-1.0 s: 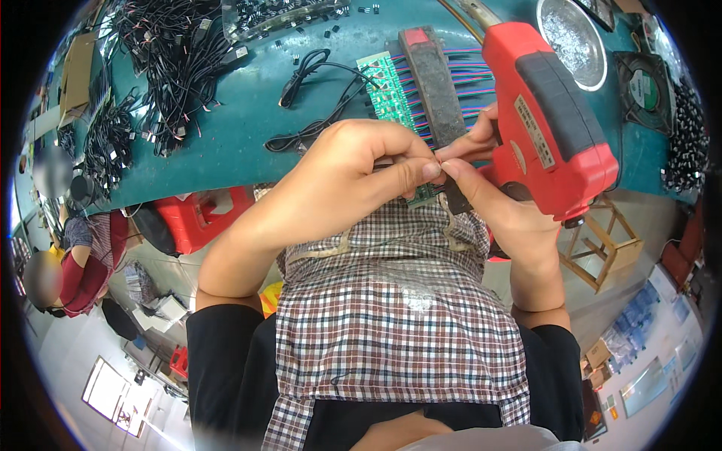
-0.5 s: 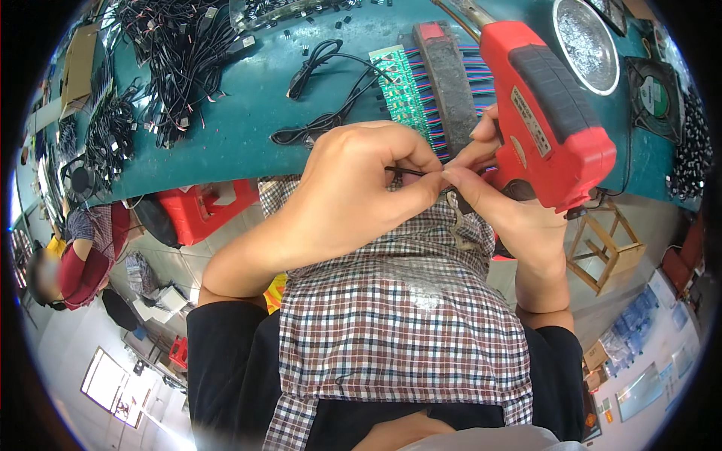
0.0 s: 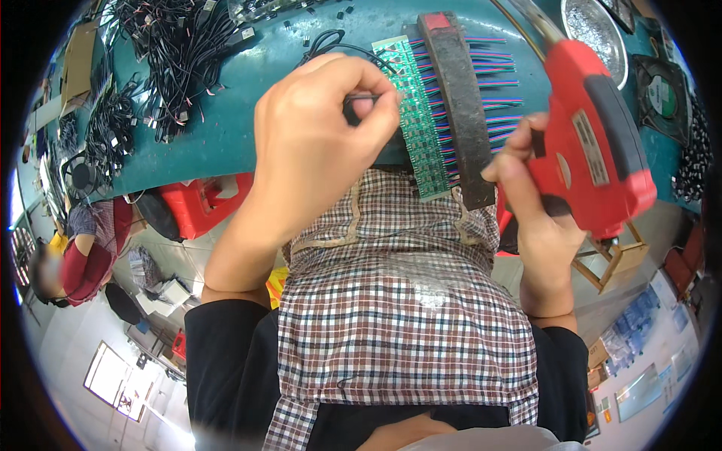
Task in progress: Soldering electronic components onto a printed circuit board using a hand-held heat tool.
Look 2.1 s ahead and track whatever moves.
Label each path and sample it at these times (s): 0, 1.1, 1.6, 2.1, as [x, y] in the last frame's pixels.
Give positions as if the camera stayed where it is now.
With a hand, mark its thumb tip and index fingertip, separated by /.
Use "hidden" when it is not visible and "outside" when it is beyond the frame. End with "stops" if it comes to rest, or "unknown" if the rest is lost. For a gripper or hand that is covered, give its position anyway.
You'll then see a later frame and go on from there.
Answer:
red soldering gun: [589, 138] [557, 210] [549, 209] [555, 210]
left hand: [385, 99]/[379, 93] [394, 66]/[377, 76] [385, 62]/[367, 73] [381, 60]/[362, 70]
right hand: [489, 173]/[521, 117] [499, 235]/[504, 217] [494, 231]/[503, 210] [499, 228]/[509, 204]

